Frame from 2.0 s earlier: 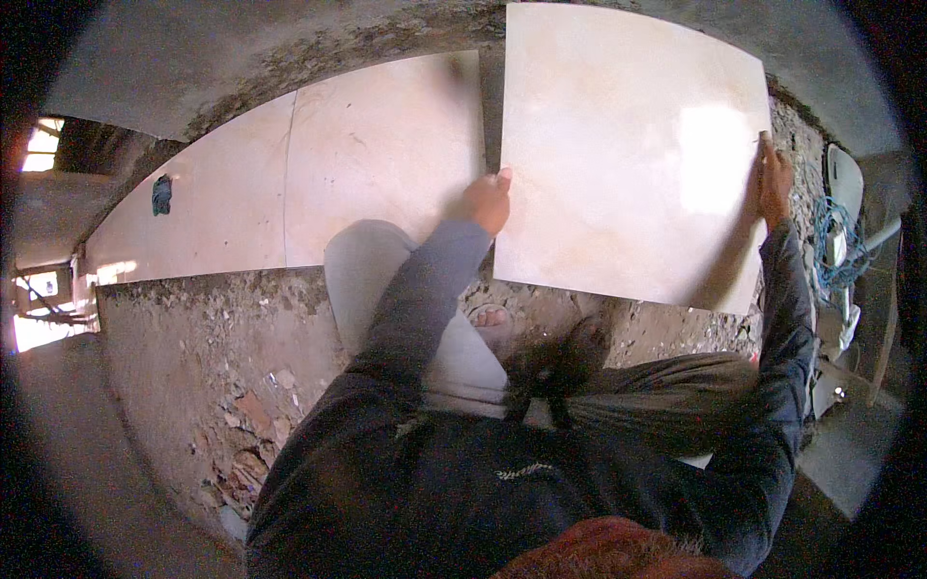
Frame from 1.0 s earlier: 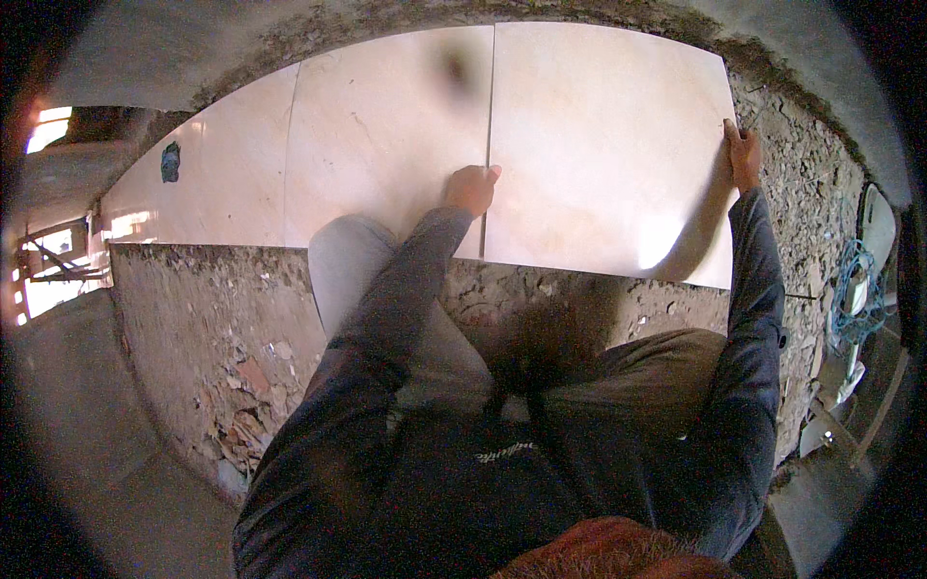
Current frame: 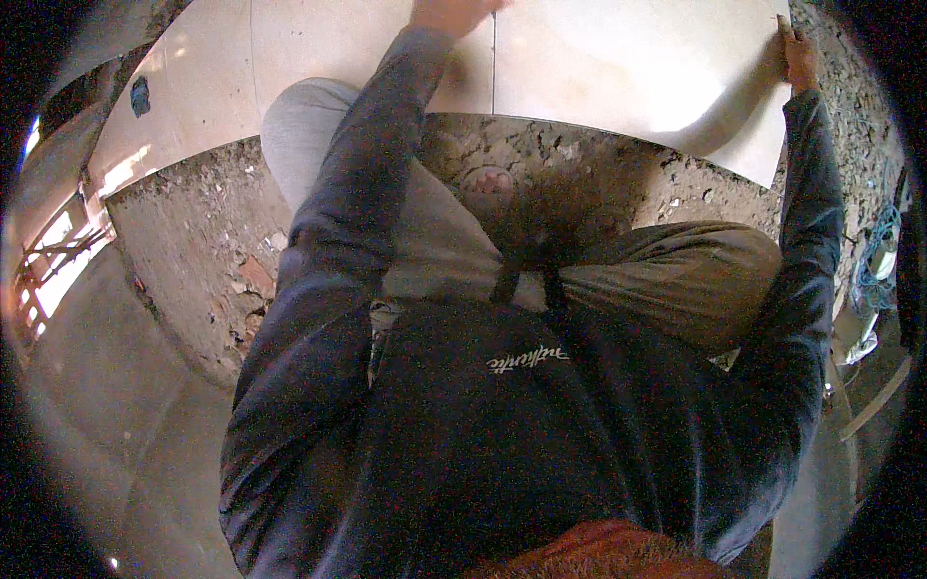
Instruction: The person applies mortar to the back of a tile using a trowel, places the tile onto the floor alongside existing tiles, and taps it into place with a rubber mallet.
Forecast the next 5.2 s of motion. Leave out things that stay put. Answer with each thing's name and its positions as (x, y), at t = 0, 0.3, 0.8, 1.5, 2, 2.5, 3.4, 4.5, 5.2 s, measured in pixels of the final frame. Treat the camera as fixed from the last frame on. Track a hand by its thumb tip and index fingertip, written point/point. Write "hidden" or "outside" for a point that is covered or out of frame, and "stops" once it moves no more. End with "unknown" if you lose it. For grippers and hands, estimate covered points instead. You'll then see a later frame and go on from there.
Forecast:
rubber mallet with wooden handle: hidden hidden hidden hidden (684, 373) (684, 373) (725, 197) (796, 44) outside
left hand: (499, 26)/outside (516, 69)/outside (470, 78)/outside (449, 88)/outside (467, 68)/(458, 1) (475, 66)/outside (632, 102)/(649, 54) (588, 48)/outside (592, 51)/outside
right hand: (782, 20)/(785, 25) (778, 22)/(786, 28) (772, 16)/(801, 27) (724, 74)/(763, 86) (677, 96)/(704, 89) (625, 329)/(627, 326) (681, 238)/(693, 237) (757, 67)/(763, 78) outside

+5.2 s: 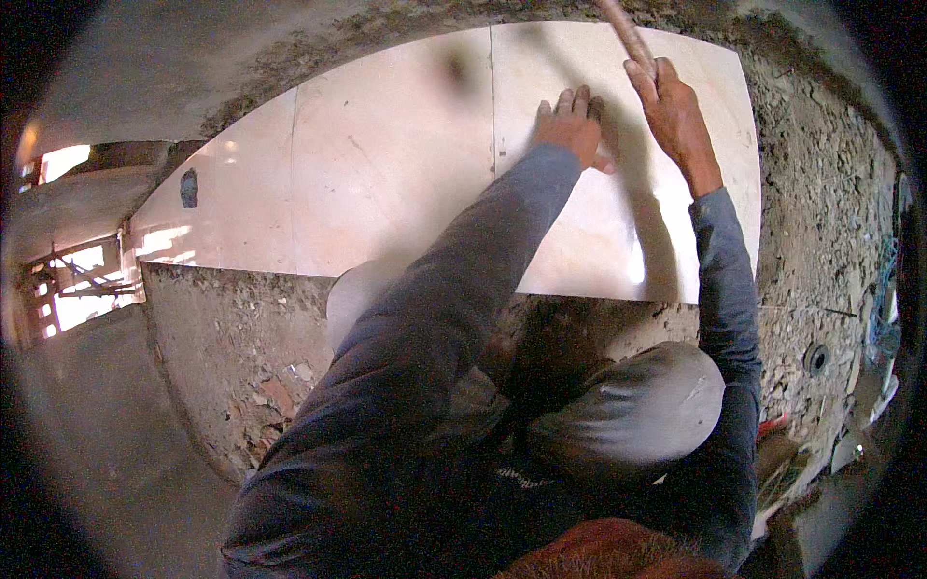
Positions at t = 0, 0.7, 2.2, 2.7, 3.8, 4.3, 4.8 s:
rubber mallet with wooden handle: (623, 26) (791, 132) (768, 297) (723, 307) (754, 305) (805, 439) (822, 398)
left hand: (607, 172)/(591, 105) (597, 166)/(587, 95) (615, 237)/(631, 167) (625, 238)/(639, 177) (624, 222)/(638, 161) (638, 166)/(641, 123) (627, 156)/(631, 113)
right hand: (631, 72)/(650, 84) (740, 141)/(747, 159) (727, 347)/(735, 350) (714, 350)/(719, 354) (715, 346)/(718, 349) (765, 409)/(762, 419) (771, 376)/(775, 379)

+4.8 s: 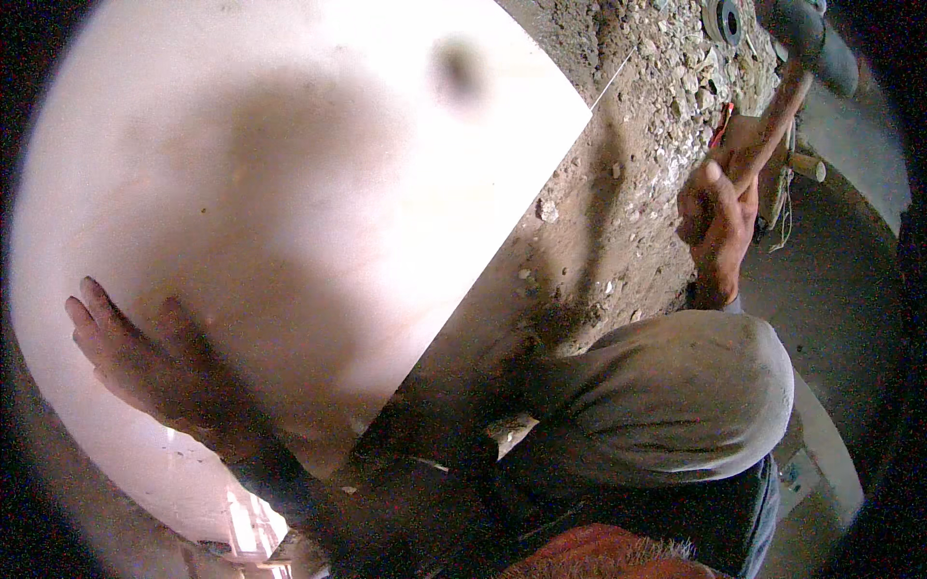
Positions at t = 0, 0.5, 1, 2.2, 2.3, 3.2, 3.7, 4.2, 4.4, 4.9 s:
rubber mallet with wooden handle: (785, 98) (748, 39) (717, 61) (482, 229) (461, 259) (362, 454) (287, 424) hidden hidden hidden
left hand: (160, 286)/(87, 274) (154, 288)/(92, 274) (164, 277)/(94, 269) (331, 285)/(204, 224) (318, 292)/(191, 240) (260, 425)/(182, 411) (266, 416)/(193, 396) (201, 288)/(83, 232) (211, 284)/(85, 217) (224, 294)/(98, 293)
right hand: (712, 167)/(716, 153) (708, 101)/(733, 42) (680, 101)/(679, 92) (574, 273)/(584, 232) (573, 302)/(582, 258) (446, 433)/(428, 401) (396, 391)/(379, 345) (112, 234)/(183, 113) unknown

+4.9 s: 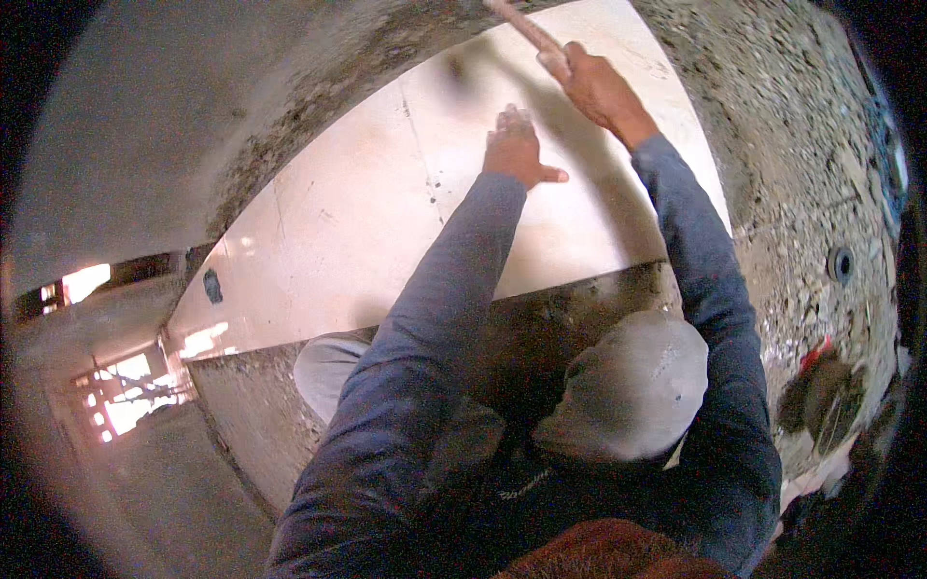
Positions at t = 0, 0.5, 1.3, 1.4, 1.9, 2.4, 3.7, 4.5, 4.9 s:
rubber mallet with wooden handle: (519, 22) (445, 48) (465, 34) (454, 31) (606, 61) (700, 179) (701, 208) (590, 225) (592, 211)
left hand: (564, 179)/(520, 113) (559, 186)/(535, 133) (559, 185)/(552, 125) (556, 184)/(548, 118) (550, 177)/(526, 108) (566, 211)/(545, 134) unknown
right hand: (547, 60)/(570, 63) (480, 86)/(500, 72) (504, 70)/(524, 51) (504, 92)/(524, 73) (621, 133)/(641, 132) (681, 271)/(699, 261) (713, 281)/(724, 280) (630, 290)/(646, 279) (626, 291)/(640, 274)

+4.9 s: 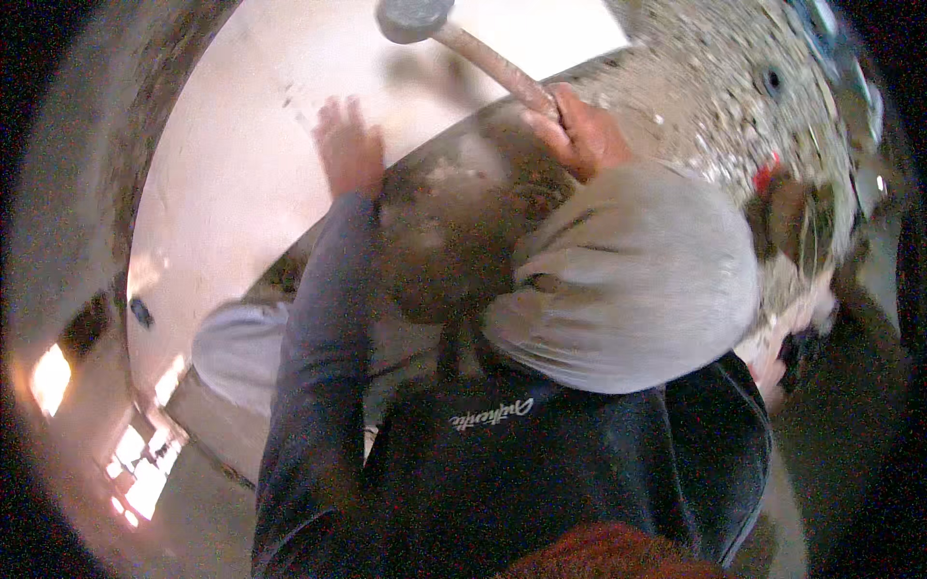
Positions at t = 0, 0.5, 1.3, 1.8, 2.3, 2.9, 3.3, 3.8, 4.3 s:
rubber mallet with wooden handle: (466, 48) (652, 79) outside outside outside outside outside outside outside
left hand: (377, 127)/(352, 97) (517, 85)/(497, 41) (443, 30)/(410, 6) (351, 23)/(279, 18) (349, 19)/(279, 14) (351, 27)/(285, 18) (426, 55)/outside (399, 51)/outside (415, 46)/outside
right hand: (530, 122)/(544, 103) (637, 140)/(648, 139) outside/(562, 3) outside outside outside outside outside (554, 17)/(578, 16)

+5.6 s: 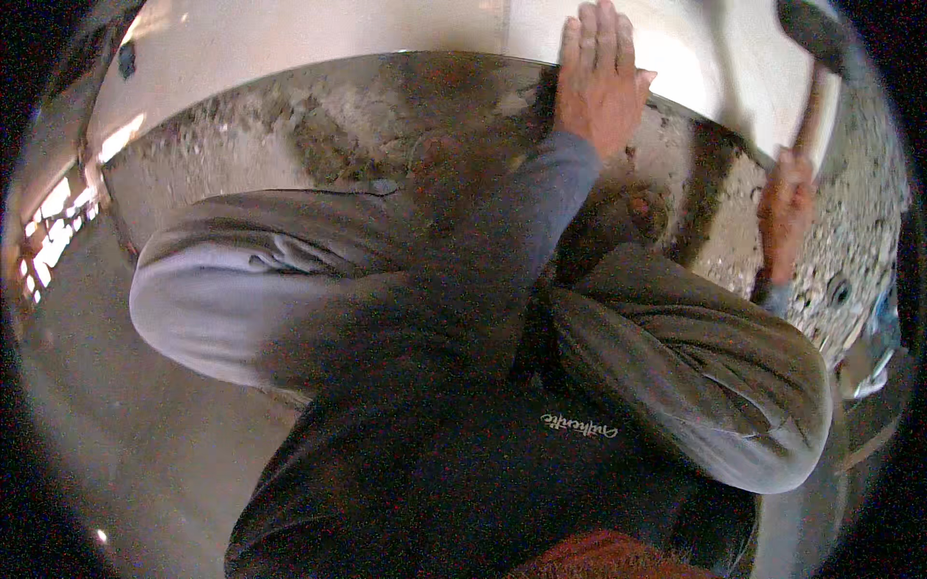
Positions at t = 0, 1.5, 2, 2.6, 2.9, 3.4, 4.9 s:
rubber mallet with wooden handle: (817, 94) outside outside hidden outside outside outside
left hand: (656, 73)/(620, 8) outside outside outside outside/(235, 0) outside/(228, 8) (340, 0)/outside
right hand: (782, 154)/(776, 157) outside outside outside outside outside outside

